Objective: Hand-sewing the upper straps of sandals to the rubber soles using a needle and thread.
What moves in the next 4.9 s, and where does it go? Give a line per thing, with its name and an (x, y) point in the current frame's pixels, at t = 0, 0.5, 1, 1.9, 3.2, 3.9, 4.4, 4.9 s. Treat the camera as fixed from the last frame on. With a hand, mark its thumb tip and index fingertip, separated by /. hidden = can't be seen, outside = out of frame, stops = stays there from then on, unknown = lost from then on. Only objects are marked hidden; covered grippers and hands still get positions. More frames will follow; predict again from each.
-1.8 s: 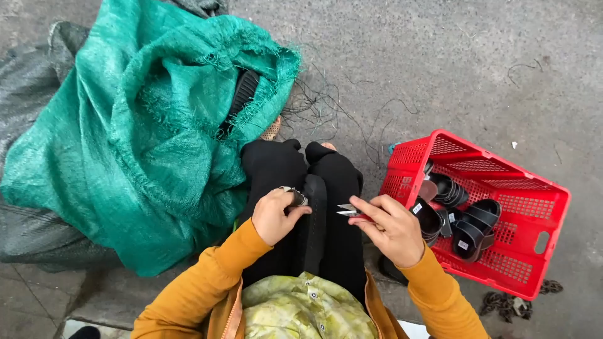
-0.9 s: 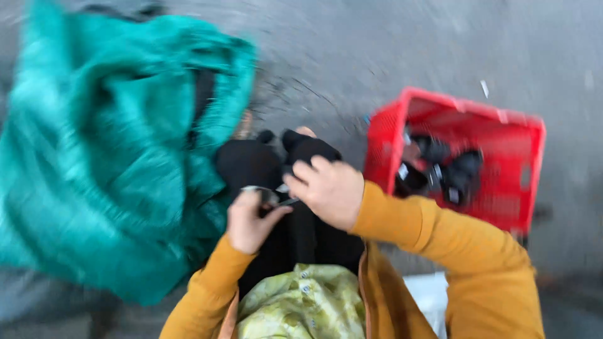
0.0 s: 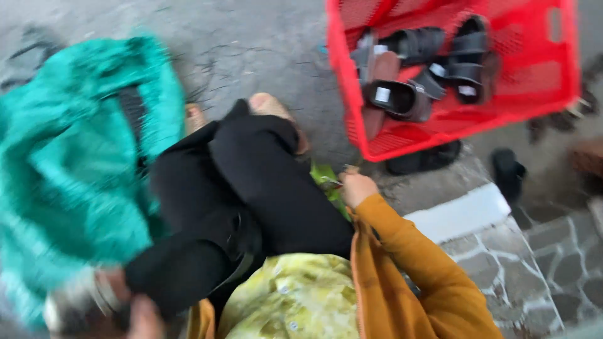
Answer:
black rubber-soled sandal: (174, 273) (218, 291) (234, 287) (245, 208) (237, 215) (249, 204) (241, 216) (241, 216)
wooden-handled sewing awl: (351, 170) (380, 157) (293, 214) (282, 192) (311, 243) (303, 239) (318, 247) hidden
left hand: (145, 307)/(127, 287) (248, 334)/outside outside/(242, 316) (299, 254)/(259, 216) (298, 275)/(268, 249) (280, 247)/(280, 236) (270, 263)/(268, 252) (229, 267)/(223, 258)
right hand: (345, 189)/(345, 185) (380, 172)/(381, 152) (281, 236)/(254, 178) (265, 204)/(257, 163) (308, 251)/(306, 238) (299, 244)/(296, 231) (316, 251)/(311, 246) (526, 111)/(517, 74)

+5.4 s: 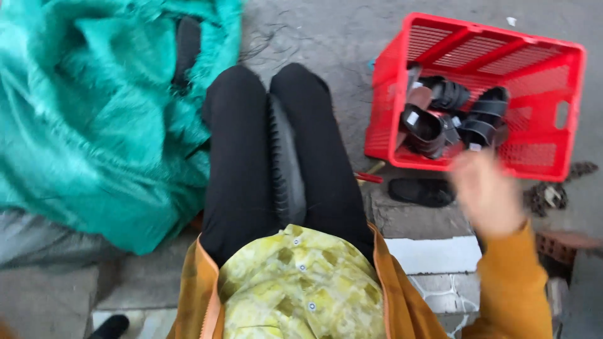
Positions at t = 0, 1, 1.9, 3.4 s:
wooden-handled sewing awl: hidden (309, 218) (316, 218) (401, 242)
left hand: (66, 190)/(65, 171) (299, 226)/(289, 200) (296, 232)/(280, 223) (305, 241)/(303, 234)
right hand: (456, 175)/(455, 169) (308, 223)/(299, 211) (312, 223)/(311, 213) (376, 242)/(370, 233)

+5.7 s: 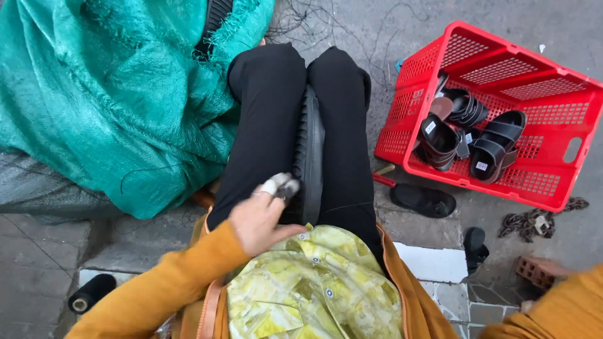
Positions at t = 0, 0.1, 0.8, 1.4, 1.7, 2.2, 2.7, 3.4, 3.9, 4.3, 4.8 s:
wooden-handled sewing awl: hidden hidden (339, 237) (334, 215) (333, 216) (324, 216) (328, 225) (321, 221) (347, 224) (348, 232) (350, 242)
black sewing thread: (347, 206) hidden hidden hidden hidden hidden hidden hidden (246, 207) (332, 208) (292, 185)
left hand: (301, 229)/(295, 190) (282, 227)/(271, 213) (294, 135)/(291, 162) (312, 230)/(302, 190) (311, 230)/(302, 191) (310, 235)/(299, 196) (313, 240)/(294, 202) (296, 231)/(298, 224) (306, 226)/(316, 216) (304, 236)/(295, 232) (295, 187)/(306, 198)

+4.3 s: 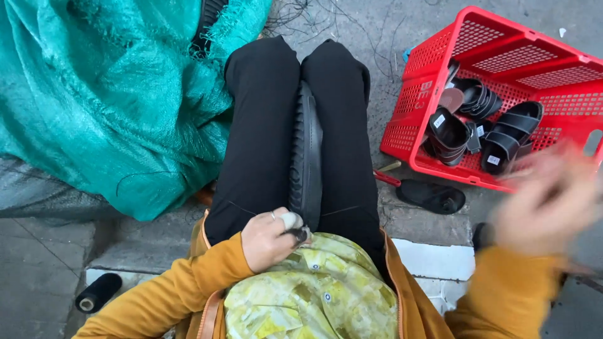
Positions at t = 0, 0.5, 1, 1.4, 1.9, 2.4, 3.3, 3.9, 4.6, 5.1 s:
black rubber-soled sandal: (305, 155) (311, 159) (316, 158) (310, 157) (313, 158) (310, 156) (315, 157) (313, 169) (312, 157) (312, 158)
wooden-handled sewing awl: (354, 236) (356, 247) (345, 221) (333, 219) (327, 223) (338, 225) (342, 232) (344, 236) (337, 217) (333, 221)
black sewing thread: (337, 211) (295, 188) (250, 162) (247, 175) (244, 190) (242, 205) hidden hidden hidden hidden
left hand: (308, 240)/(298, 236) (298, 191)/(310, 202) (301, 218)/(303, 180) (309, 230)/(303, 193) (300, 231)/(302, 216) (309, 240)/(314, 235) (307, 235)/(288, 220) (294, 133)/(307, 151) (309, 228)/(306, 188) (292, 226)/(307, 220)
right hand: (534, 183)/(525, 182) (339, 248)/(331, 243) (346, 230)/(323, 212) (335, 228)/(316, 208) (328, 231)/(327, 215) (347, 237)/(337, 221) (514, 191)/(517, 179) (329, 233)/(327, 223) (341, 226)/(322, 205) (332, 227)/(327, 215)

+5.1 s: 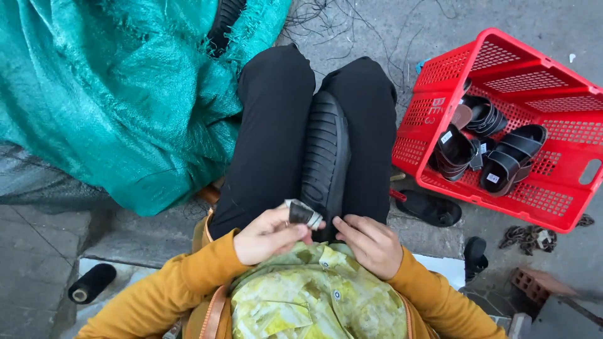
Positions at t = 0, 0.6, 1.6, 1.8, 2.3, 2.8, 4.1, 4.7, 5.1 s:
wooden-handled sewing awl: (343, 227) (349, 235) (349, 226) (349, 224) (343, 232) (351, 222) (385, 225) (368, 230) (356, 233)
black sewing thread: hidden (258, 203) (365, 203) hidden hidden hidden hidden (246, 197) (250, 193)
left hand: (301, 230)/(317, 224) (321, 238)/(324, 231) (317, 247)/(307, 224) (306, 230)/(296, 223) (294, 123)/(297, 138) (315, 230)/(315, 187) (321, 233)/(323, 222) (324, 240)/(310, 236) (333, 237)/(324, 227)
right hand: (341, 233)/(337, 221) (362, 244)/(345, 232) (508, 195)/(505, 182) (369, 236)/(356, 208) (346, 239)/(339, 226) (353, 234)/(334, 212) (383, 240)/(359, 220) (474, 198)/(474, 186) (341, 233)/(338, 232)

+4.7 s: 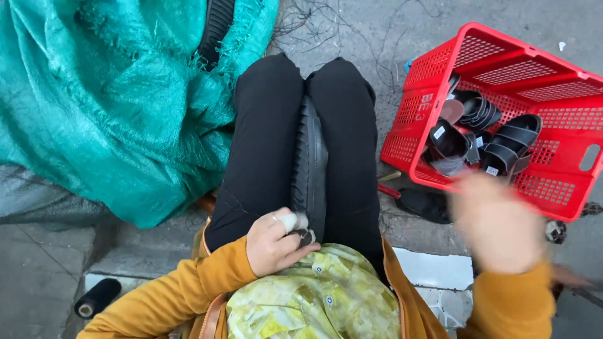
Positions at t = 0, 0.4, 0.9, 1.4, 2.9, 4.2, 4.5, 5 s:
wooden-handled sewing awl: (360, 230) (349, 234) (348, 238) hidden (324, 220) (342, 224) (347, 231) (354, 243)
left hand: (316, 243)/(302, 239) (324, 239)/(316, 230) (320, 259)/(310, 247) (300, 235)/(292, 230) (309, 241)/(295, 217) (313, 235)/(307, 233) (302, 243)/(294, 242) (292, 195)/(304, 207)
right hand: (462, 191)/(462, 179) (334, 235)/(331, 234) (329, 247)/(324, 223) (455, 226)/(421, 187) (328, 231)/(326, 217) (355, 229)/(349, 218) (403, 214)/(394, 206) (342, 245)/(334, 236)

